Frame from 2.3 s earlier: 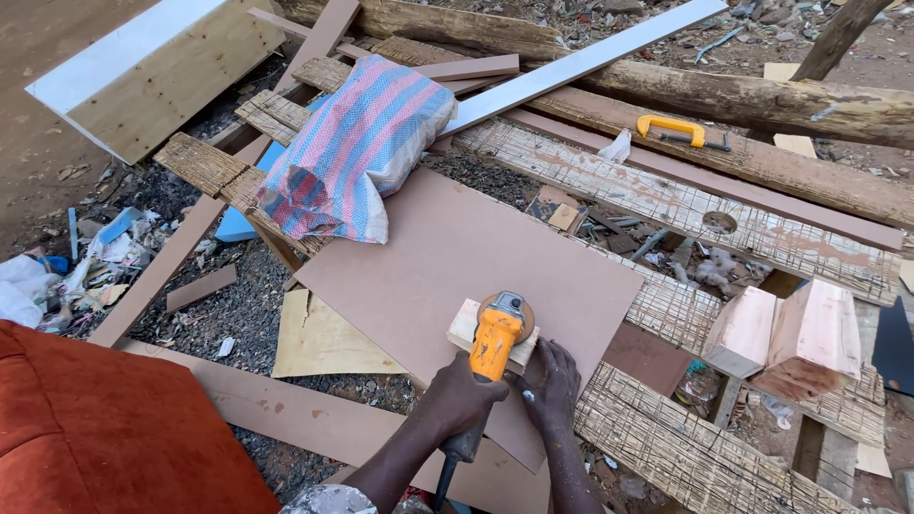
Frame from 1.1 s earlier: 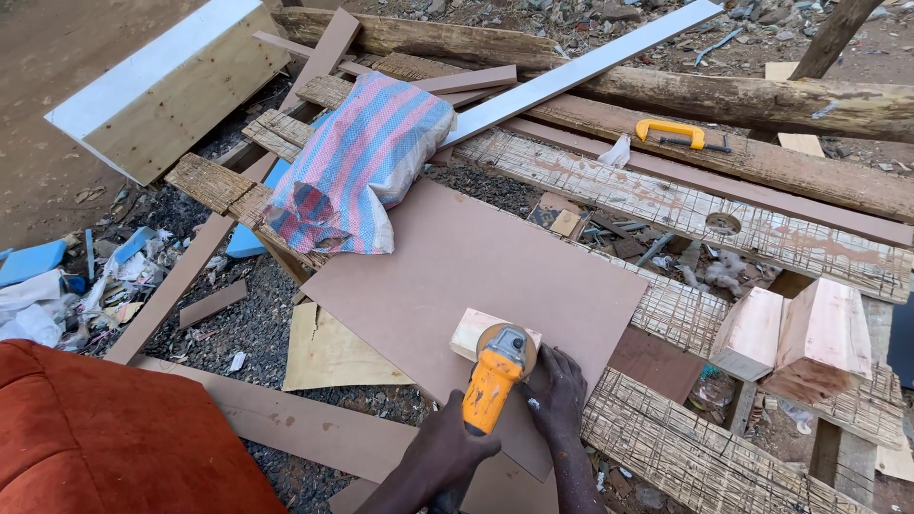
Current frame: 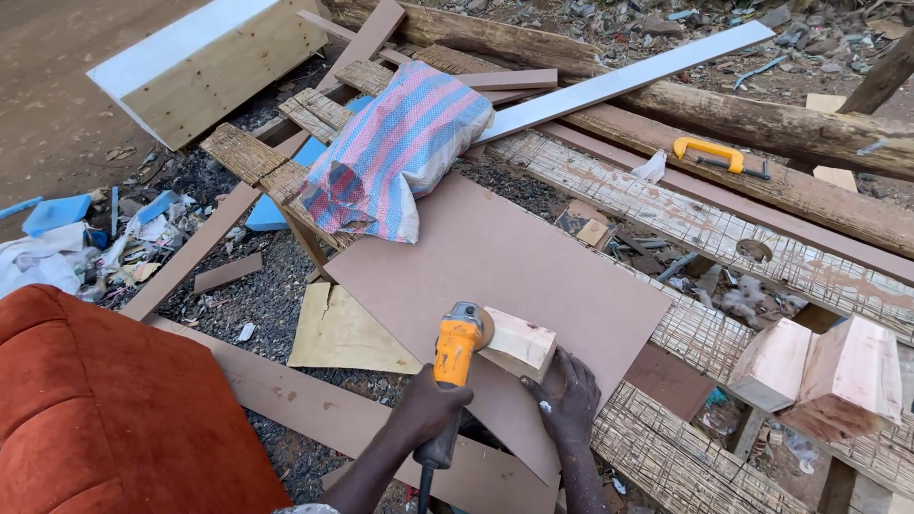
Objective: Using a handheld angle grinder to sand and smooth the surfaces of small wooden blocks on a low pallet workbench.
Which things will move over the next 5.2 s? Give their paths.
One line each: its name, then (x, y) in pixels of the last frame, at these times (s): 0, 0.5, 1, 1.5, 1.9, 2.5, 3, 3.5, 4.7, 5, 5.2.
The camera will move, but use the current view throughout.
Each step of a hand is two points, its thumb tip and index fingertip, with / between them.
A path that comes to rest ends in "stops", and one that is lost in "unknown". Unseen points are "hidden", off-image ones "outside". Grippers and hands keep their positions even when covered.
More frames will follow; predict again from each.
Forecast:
orange angle grinder: (453, 364) (482, 360) (466, 383) (441, 364) (452, 344) (472, 348) (494, 354) (502, 370) (503, 376) (474, 353) (462, 355)
left hand: (467, 397)/(451, 386) (494, 394)/(479, 385) (478, 418)/(464, 407) (455, 393)/(444, 385) (469, 371)/(454, 367) (488, 378)/(466, 365) (505, 388)/(482, 370) (509, 408)/(485, 387) (513, 415)/(487, 390) (491, 384)/(465, 371) (482, 384)/(459, 375)

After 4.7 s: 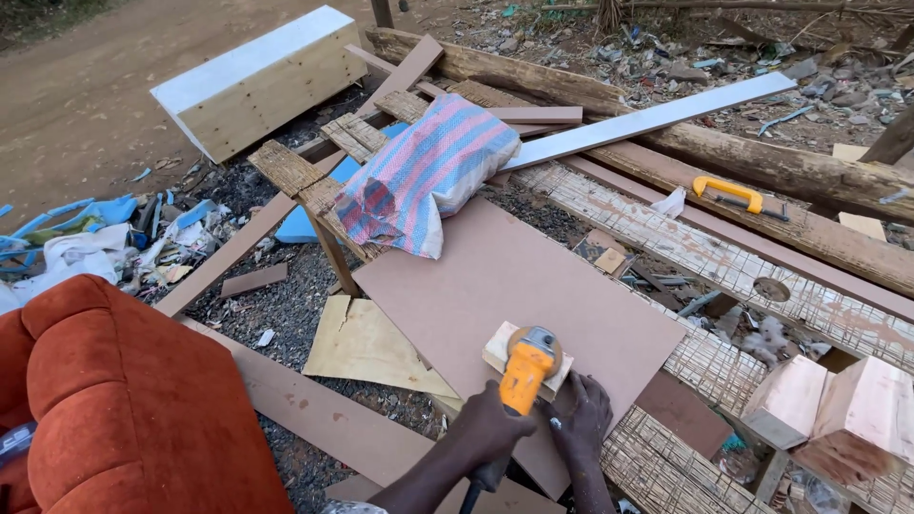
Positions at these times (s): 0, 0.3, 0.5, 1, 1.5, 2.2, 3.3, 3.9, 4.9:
orange angle grinder: (518, 388) (491, 364) (479, 365) (473, 352) (485, 388) (504, 384) (521, 373) (467, 365) (435, 366)
left hand: (526, 427)/(501, 402) (506, 395)/(481, 382) (497, 394)/(475, 385) (490, 381)/(474, 377) (496, 421)/(477, 409) (512, 422)/(488, 402) (529, 410)/(504, 389) (482, 395)/(464, 386) (450, 392)/(434, 386)

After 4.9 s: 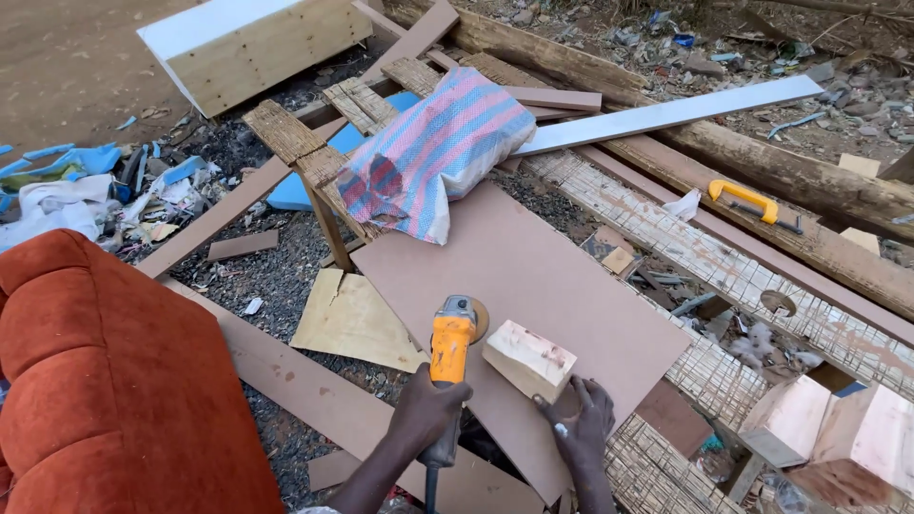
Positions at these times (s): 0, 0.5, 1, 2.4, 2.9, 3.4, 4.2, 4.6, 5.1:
orange angle grinder: (448, 361) (468, 354) (536, 370) (553, 396) (507, 390) (545, 395) (442, 376) (486, 353) (528, 375)
left hand: (463, 391)/(445, 381) (479, 391)/(458, 376) (545, 405)/(516, 384) (554, 442)/(527, 408) (513, 431)/(488, 406) (549, 438)/(519, 411) (460, 406)/(450, 397) (500, 386)/(476, 373) (531, 412)/(505, 389)
right hand: (532, 396)/(571, 373) (538, 416)/(589, 370) (549, 405)/(589, 372) (549, 409)/(610, 371) (546, 412)/(602, 365) (551, 409)/(588, 374) stops

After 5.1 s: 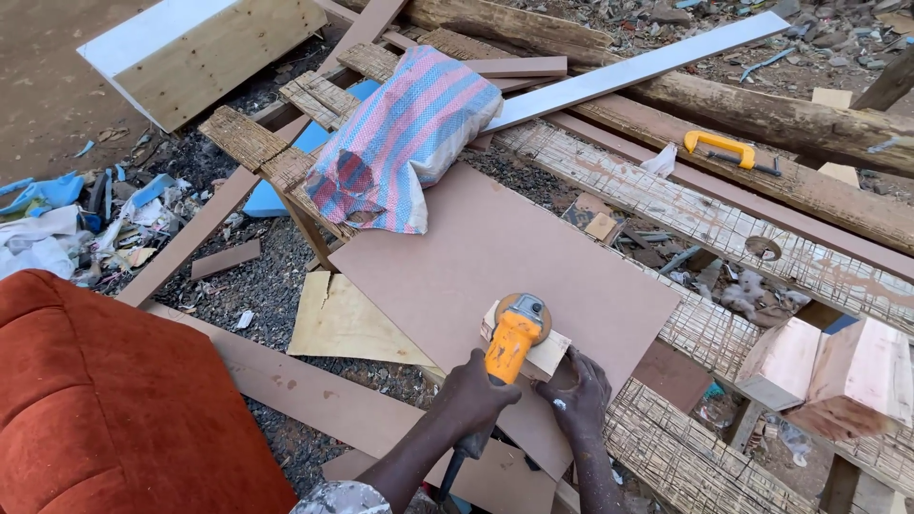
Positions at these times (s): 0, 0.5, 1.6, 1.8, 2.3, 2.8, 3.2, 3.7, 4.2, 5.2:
orange angle grinder: (506, 357) (497, 363) (467, 349) (517, 369) (454, 334) (489, 339) (516, 353) (482, 343) (473, 377) (468, 397)
small pale wooden block: (527, 341) (528, 343) (526, 339) (523, 337) (519, 339) (526, 341) (520, 338) (521, 360) stops
left hand: (512, 393)/(485, 374) (501, 399)/(476, 381) (482, 381)/(455, 365) (524, 407)/(495, 383) (473, 366)/(445, 354) (503, 370)/(475, 355) (523, 391)/(493, 371) (495, 378)/(467, 365) (491, 417)/(462, 405) (486, 439)/(465, 419)
right hand: (537, 387)/(568, 349) (534, 385)/(567, 347) (533, 383)/(568, 342) (536, 382)/(569, 344) (530, 383)/(565, 341) (530, 381)/(567, 342) (535, 383)/(565, 343) (541, 384)/(556, 339) (538, 385)/(548, 340) (531, 382)/(548, 335)

